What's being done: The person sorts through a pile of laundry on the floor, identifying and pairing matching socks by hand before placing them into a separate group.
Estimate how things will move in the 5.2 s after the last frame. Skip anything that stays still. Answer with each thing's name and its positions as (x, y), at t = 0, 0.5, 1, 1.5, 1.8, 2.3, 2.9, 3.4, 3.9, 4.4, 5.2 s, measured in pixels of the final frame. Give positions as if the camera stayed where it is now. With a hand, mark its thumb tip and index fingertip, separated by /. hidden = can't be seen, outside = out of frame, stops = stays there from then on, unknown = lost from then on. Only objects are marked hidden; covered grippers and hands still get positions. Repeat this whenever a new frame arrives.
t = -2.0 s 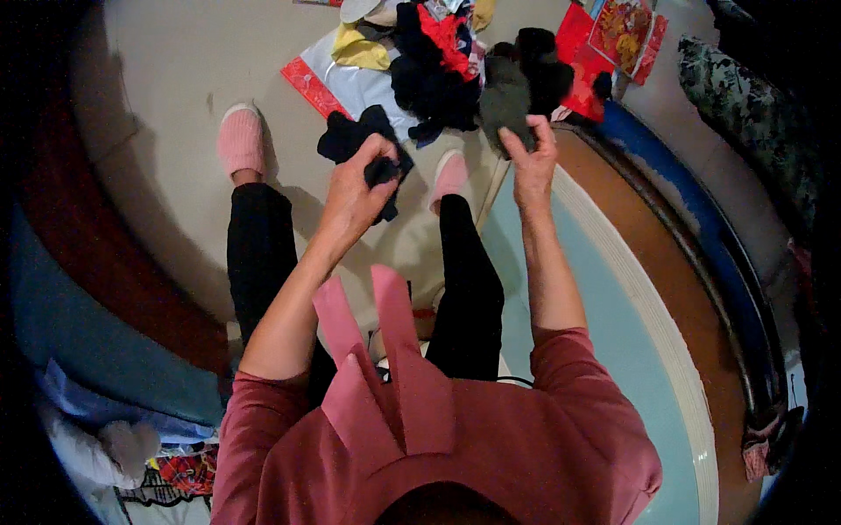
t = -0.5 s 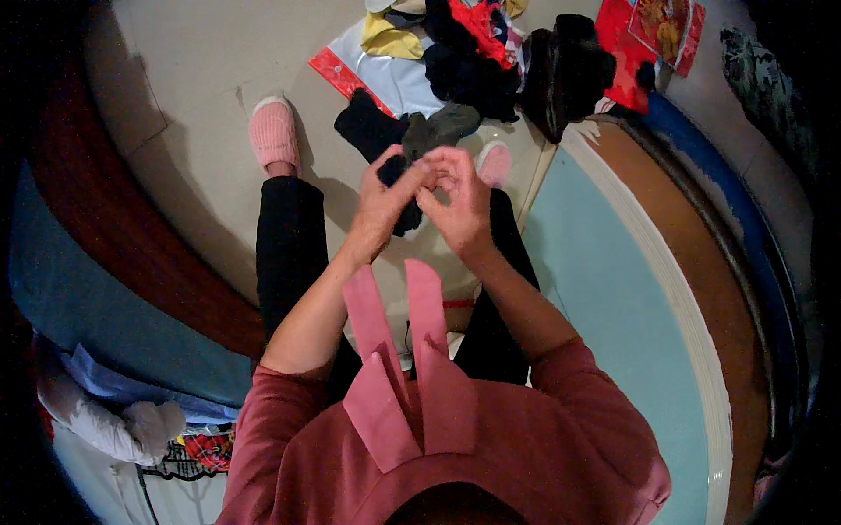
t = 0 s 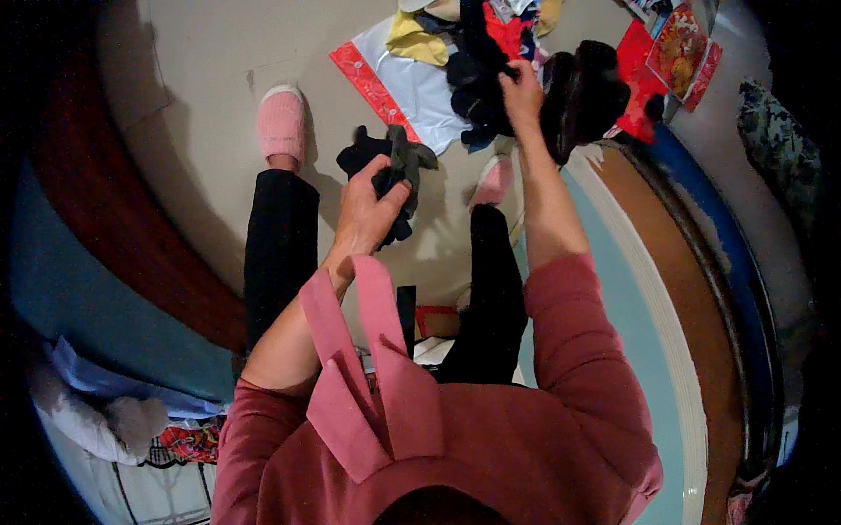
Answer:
bunch of dark socks: (373, 171) (393, 166) (399, 184) (417, 192) (414, 188) (409, 180) (402, 181) (407, 181) (430, 208) (389, 196) (391, 158)
olive green socks: (406, 160) (425, 137) (430, 155) (437, 111) (432, 114) (408, 108) (401, 120) (369, 52) stops
long black sock: (491, 94) (539, 104) (524, 149) (537, 179) (550, 181) (587, 148) (590, 158) (570, 176) (494, 245) (414, 152) hidden
left hand: (406, 183)/(403, 174) (421, 174)/(415, 173) (431, 162)/(429, 150) (437, 159)/(431, 143) (432, 155)/(428, 134) (422, 142)/(408, 116) (399, 131)/(395, 118) (422, 148)/(424, 145) (433, 155)/(466, 164) (411, 179)/(411, 173) (440, 178)/(440, 162)
right hand: (504, 78)/(511, 67) (576, 102)/(573, 90) (595, 125)/(585, 115) (582, 157)/(566, 138) (572, 172)/(562, 158) (622, 163)/(606, 142) (620, 169)/(599, 140) (597, 183)/(578, 165) (547, 225)/(516, 220) (489, 144)/(490, 131) (449, 199)/(453, 192)

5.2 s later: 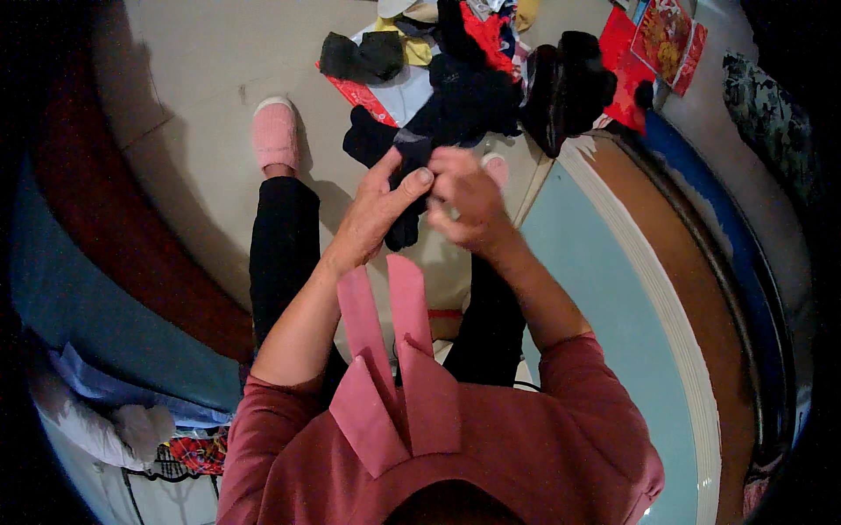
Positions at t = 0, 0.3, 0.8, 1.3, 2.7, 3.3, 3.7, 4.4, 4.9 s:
bunch of dark socks: (381, 155) (386, 172) (377, 133) (398, 171) (362, 172) (375, 168) (382, 168) (350, 187) (394, 153)
dark sock with gray patch: (423, 138) (391, 146) hidden hidden hidden hidden hidden hidden hidden
rolled charcoal socks: hidden (447, 74) (490, 80) (454, 204) (425, 199) (437, 201) (444, 203) (420, 228) (449, 211)
rolled navy socks: hidden hidden (401, 68) (401, 68) (401, 68) (401, 68) (401, 68) (389, 67) (497, 142)
large black garment: hidden hidden hidden hidden (518, 56) (551, 60) (582, 92) (482, 19) (482, 19)
left hand: (429, 171)/(429, 156) (388, 170)/(385, 170) (396, 174)/(388, 163) (447, 225)/(444, 166) (431, 222)/(419, 193) (441, 223)/(431, 193) (447, 225)/(439, 198) (412, 250)/(413, 213) (440, 241)/(448, 190)
right hand: (441, 192)/(443, 185) (444, 100)/(451, 79) (511, 72)/(493, 62) (468, 186)/(456, 174) (565, 54)/(562, 39) (592, 83)/(589, 59) (619, 80)/(616, 64) (405, 70)/(389, 58) (497, 151)/(498, 120)

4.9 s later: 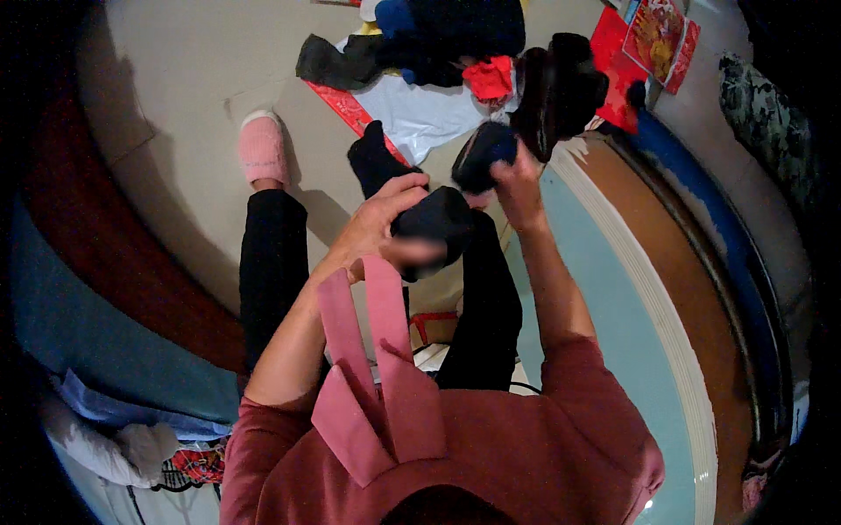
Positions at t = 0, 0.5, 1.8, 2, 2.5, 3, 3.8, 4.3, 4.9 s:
bunch of dark socks: (378, 168) (386, 182) (396, 180) (394, 189) (380, 193) (388, 190) (388, 193) (385, 195) (376, 200)
rolled charcoal socks: (436, 226) (435, 227) (456, 230) (454, 250) (441, 255) (444, 256) (452, 258) (453, 260) (446, 265)
rolled navy socks: (484, 156) (434, 181) (458, 183) (459, 206) (445, 208) (453, 210) (457, 216) (455, 226) (446, 228)
red socks: (489, 79) (489, 79) (581, 129) (510, 143) (409, 127) stops
pink striped socks: hidden hidden (447, 62) (447, 62) (442, 63) (472, 102) (499, 167) (540, 224) (472, 155)
light gray and red cloth: (499, 93) (499, 93) (499, 93) hidden hidden hidden (516, 111) (565, 152) (454, 105)
left hand: (428, 257)/(435, 204) (432, 253)/(427, 199) (455, 251)/(454, 206) (443, 270)/(452, 231) (433, 278)/(434, 236) (437, 279)/(438, 237) (441, 277)/(448, 242) (440, 281)/(448, 245) (432, 286)/(441, 251)
right hand: (485, 161)/(486, 128) (492, 114)/(498, 97) (599, 152)/(595, 134) (517, 186)/(511, 175) (459, 80)/(465, 74) (492, 92)/(503, 85) (544, 173)/(543, 144) (566, 204)/(578, 190) (484, 134)/(484, 110)

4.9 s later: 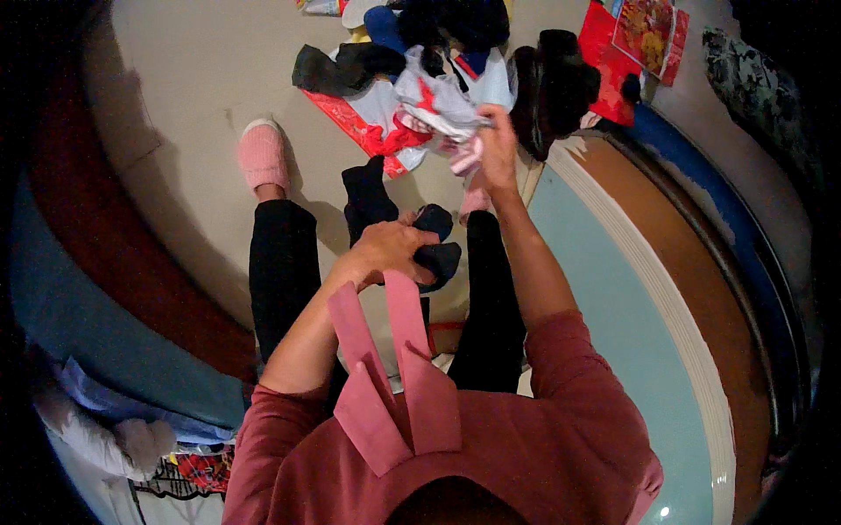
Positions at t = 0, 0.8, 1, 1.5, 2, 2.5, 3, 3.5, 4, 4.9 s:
bunch of dark socks: (369, 199) (368, 193) (371, 190) (352, 197) (367, 186) (351, 192) (356, 198) (341, 205) (346, 199) (339, 203)
rolled charcoal socks: (439, 262) (438, 262) (443, 258) (420, 264) (427, 260) (414, 267) (417, 268) (406, 277) stops
rolled navy socks: (434, 222) (434, 218) (437, 215) (414, 222) (425, 218) (410, 227) (415, 229) (402, 235) (407, 230) (400, 232)
large black garment: (453, 21) (529, 59) (532, 108) (425, 89) stops
pink striped socks: (460, 152) (423, 132) (423, 132) hidden hidden hidden hidden hidden hidden hidden
light gray and red cloth: (436, 102) (380, 67) stops
beige socks: hidden (496, 88) (504, 156) (419, 130) stops
blue sock with red cuff: (470, 62) (470, 62) (470, 62) (473, 58) (474, 54) (466, 50) (482, 37) stops
mustard yellow sock: hidden outside outside outside outside (502, 15) (533, 46) (418, 102) (418, 102) (459, 110)
flat dark gray socks: hidden outside outside outside outside outside outside outside (422, 67) (431, 81)
left hand: (425, 283)/(434, 250) (424, 281)/(434, 243) (428, 282)/(437, 240) (415, 282)/(419, 247) (416, 277)/(422, 242) (405, 290)/(410, 253) (403, 286)/(413, 253) (393, 294)/(403, 260) (396, 290)/(408, 254) (393, 288)/(401, 260)
right hand: (475, 134)/(473, 110) (548, 108)/(568, 91) (554, 155)/(560, 144) (462, 42)/(480, 21) (498, 38)/(505, 36) (489, 44)/(503, 40) (538, 81)/(544, 78) (447, 11)/(462, 8) (436, 141)/(428, 132) (471, 113)/(476, 116)

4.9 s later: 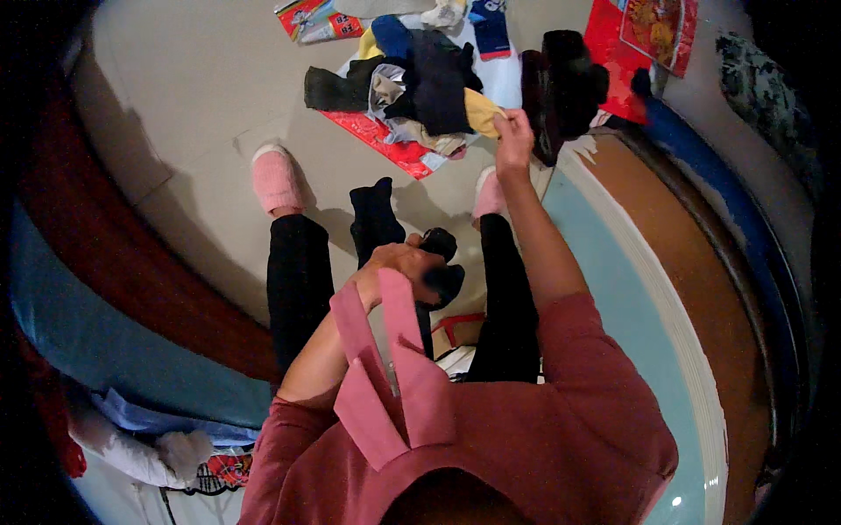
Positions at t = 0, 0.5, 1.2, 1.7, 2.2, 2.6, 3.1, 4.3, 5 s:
bunch of dark socks: (376, 220) (432, 301) outside hidden hidden hidden hidden hidden hidden
rolled navy socks: (438, 244) (464, 277) outside hidden hidden hidden hidden hidden hidden
mustard yellow sock: (484, 114) (536, 243) (480, 519) outside hidden hidden hidden hidden hidden
left hand: (435, 299)/(440, 270) (448, 297)/(451, 268) outside unknown
right hand: (496, 115)/(501, 118) (559, 237)/(569, 240) outside unknown

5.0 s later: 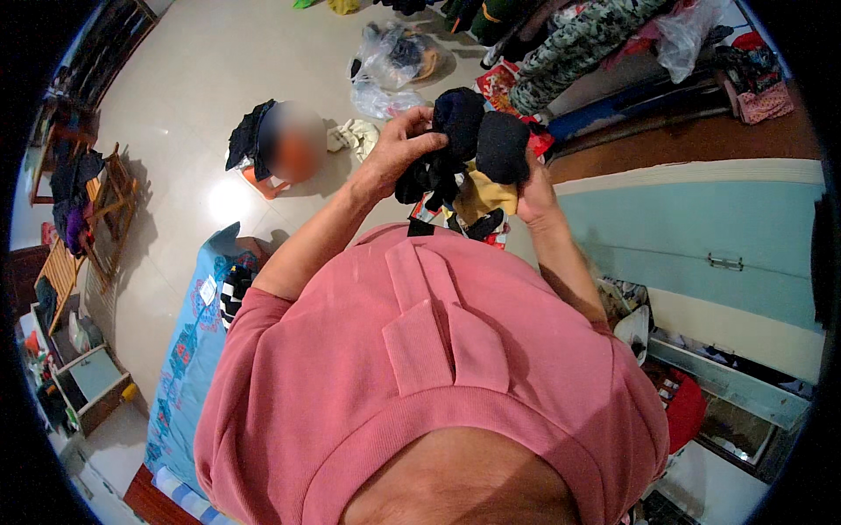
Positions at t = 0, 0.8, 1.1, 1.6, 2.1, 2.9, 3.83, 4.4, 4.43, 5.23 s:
bunch of dark socks: (428, 179) (405, 196) (408, 215) (398, 225) (395, 228) (426, 239) hidden hidden hidden (400, 190)
rolled charcoal socks: (502, 147) (484, 146) (459, 167) hidden hidden hidden hidden hidden hidden hidden
rolled navy socks: (459, 118) (430, 129) (433, 136) (437, 143) (452, 166) (496, 252) hidden hidden hidden hidden
mustard yellow sock: (484, 196) (484, 200) (454, 216) (464, 210) (464, 213) hidden hidden hidden hidden hidden
left hand: (442, 136)/(447, 121) (432, 157)/(429, 127) (435, 174)/(412, 145) (435, 177)/(413, 149) (449, 203)/(446, 164) (469, 280)/(478, 251) (473, 273)/(473, 254) (478, 272)/(480, 256) (479, 272)/(481, 256) (483, 253)/(484, 241)
right hand: (522, 145)/(500, 136) (499, 145)/(489, 109) (450, 149)/(449, 126) (479, 142)/(466, 133) (473, 146)/(459, 129) (544, 172)/(521, 173) (225, 297)/(221, 289) (182, 201)/(188, 247) (178, 211)/(187, 248) (290, 85)/(226, 136)

